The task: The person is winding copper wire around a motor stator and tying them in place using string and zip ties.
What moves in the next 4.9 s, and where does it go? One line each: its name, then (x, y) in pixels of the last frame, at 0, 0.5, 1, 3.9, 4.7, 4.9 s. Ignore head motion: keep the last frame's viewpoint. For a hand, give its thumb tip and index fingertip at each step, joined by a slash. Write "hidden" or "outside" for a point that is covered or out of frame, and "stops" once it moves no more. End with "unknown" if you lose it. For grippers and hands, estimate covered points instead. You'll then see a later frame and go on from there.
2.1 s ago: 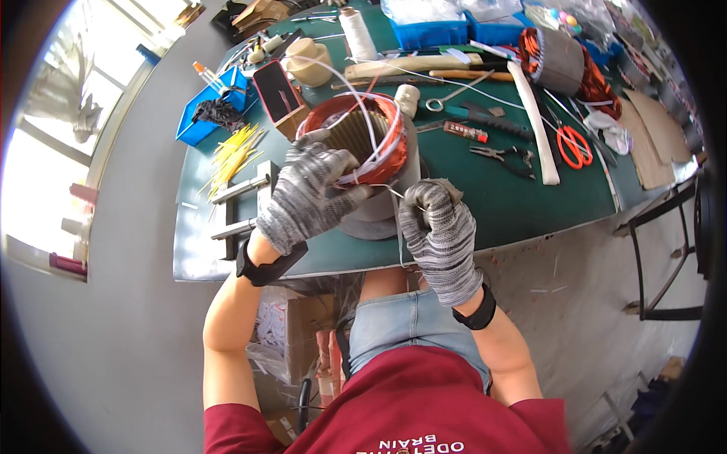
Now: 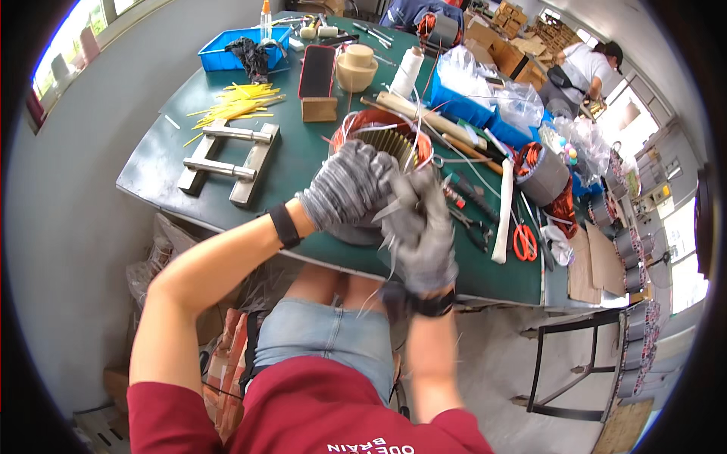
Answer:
white lacing string: (389, 267) (371, 251) (401, 243) (362, 254) (438, 227) (412, 214)
left hand: (379, 195)/(389, 177) (371, 187)/(389, 167) (382, 189)/(392, 175) (382, 188)/(390, 162) (377, 194)/(378, 176) (377, 193)/(375, 173)
right hand: (408, 212)/(415, 183) (409, 207)/(392, 214) (454, 168)/(437, 150) (426, 185)/(409, 179) (460, 228)/(465, 206) (421, 228)/(432, 214)

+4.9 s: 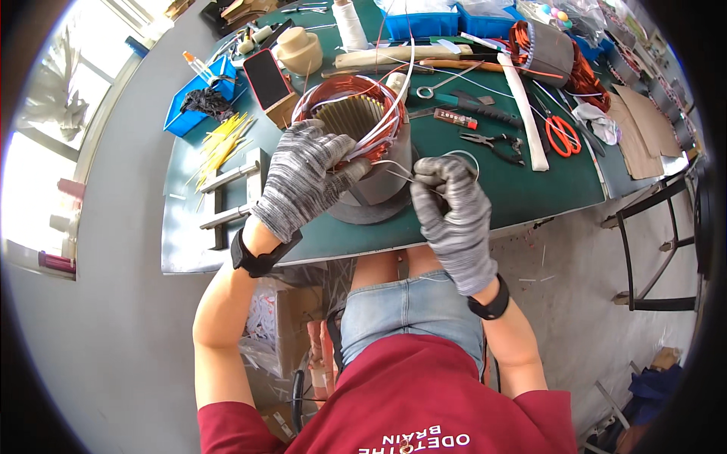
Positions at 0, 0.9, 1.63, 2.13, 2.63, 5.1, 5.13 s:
white lacing string: (407, 175) (422, 207) (408, 203) (485, 207) (400, 229) (413, 214) (414, 211)
left hand: (362, 169)/(350, 150) (375, 157)/(356, 132) (384, 151)/(331, 95) (366, 166)/(354, 153) (357, 179)/(359, 158) (344, 168)/(345, 146) (348, 170)/(348, 146)
right hand: (425, 183)/(427, 165) (418, 259)/(396, 272) (366, 100)/(366, 97) (573, 283)/(573, 270) (468, 198)/(462, 177) (433, 153)/(413, 164) (437, 132)/(416, 139)

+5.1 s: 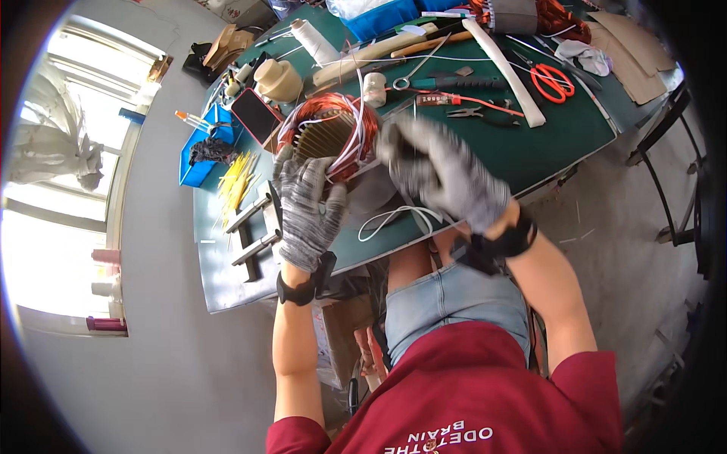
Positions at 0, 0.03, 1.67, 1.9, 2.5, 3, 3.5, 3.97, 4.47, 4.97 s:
white lacing string: (398, 212) (398, 209) (392, 217) (400, 213) (397, 213) (427, 194) (373, 188) (388, 185) (382, 184) (436, 218)
left hand: (332, 186)/(327, 165) (336, 186)/(330, 165) (258, 115)/(257, 99) (258, 165)/(212, 168) (351, 189)/(337, 163) (346, 186)/(334, 164) (353, 180)/(342, 146) (342, 186)/(318, 141) (343, 182)/(310, 149) (342, 185)/(340, 179)
right hand: (399, 149)/(385, 165) (396, 128)/(381, 140) (354, 132)/(372, 135) (359, 131)/(378, 135) (367, 108)/(375, 129) (459, 141)/(448, 119) (396, 182)/(389, 151) (405, 203)/(400, 173) (424, 228)/(403, 200) (562, 213)/(561, 199)

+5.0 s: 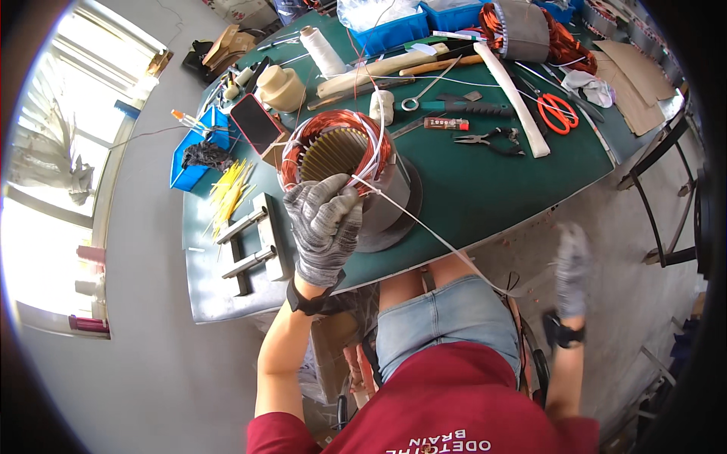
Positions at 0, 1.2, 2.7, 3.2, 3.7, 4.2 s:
white lacing string: (437, 238) (376, 213) (406, 260) (413, 256) (408, 264) (418, 282)
left hand: (353, 203)/(354, 197) (365, 216)/(348, 186) (360, 212)/(348, 192) (359, 207)/(336, 170) (360, 209)/(327, 144) (356, 210)/(345, 191)
right hand: (562, 241)/(562, 226) (396, 234)/(402, 226) (385, 121)/(393, 109) (323, 124)/(321, 111) (361, 70)/(362, 76) (360, 144)/(354, 137)

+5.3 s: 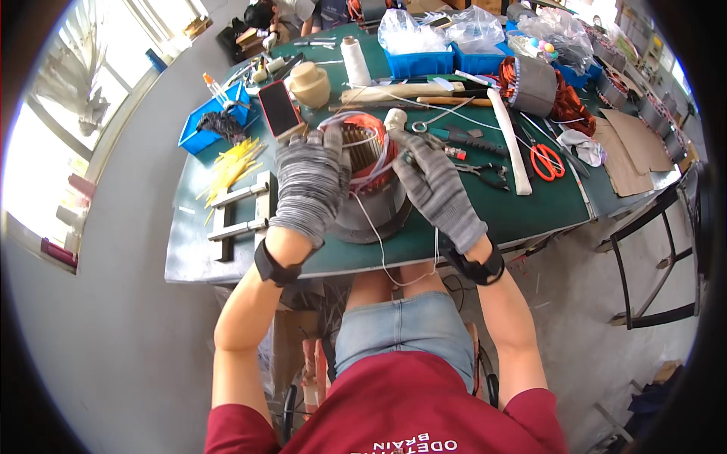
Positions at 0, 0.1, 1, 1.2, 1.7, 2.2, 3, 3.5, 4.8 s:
white lacing string: (392, 276) (390, 279) (388, 273) (387, 274) (392, 275) (388, 266) (384, 265) (403, 245) (493, 249)
left hand: (335, 155)/(337, 136) (337, 163)/(340, 152) (341, 164)/(343, 153) (326, 158)/(339, 161) (362, 172)/(375, 139) (366, 176)/(367, 173) (364, 177)/(371, 167) (371, 181)/(367, 169) (363, 178)/(361, 173)
right hand: (402, 165)/(396, 141) (431, 163)/(428, 138) (427, 159)/(428, 141) (371, 158)/(373, 139) (378, 156)/(386, 145) (417, 206)/(417, 179) (415, 209)/(423, 213) (419, 212)/(426, 215) (593, 340)/(602, 329)

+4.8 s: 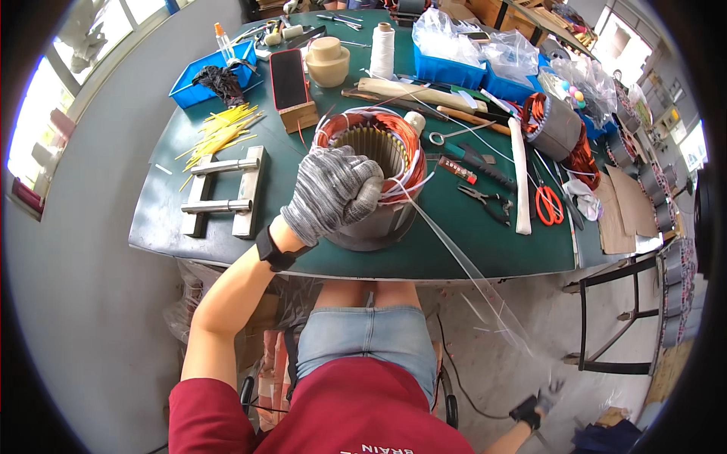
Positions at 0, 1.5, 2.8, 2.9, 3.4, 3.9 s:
white lacing string: (466, 267) (425, 261) (391, 260) (393, 262) (392, 268) (397, 268)
left hand: (375, 184)/(373, 177) (386, 199)/(388, 179) (366, 197)/(381, 180) (368, 196)/(380, 180) (384, 193)/(381, 180) (385, 200)/(380, 188)
right hand: (548, 371)/(558, 362) (417, 165)/(406, 156) (412, 200)/(406, 182) (410, 179)/(401, 165) (396, 227)/(411, 207) (422, 216)/(411, 205)

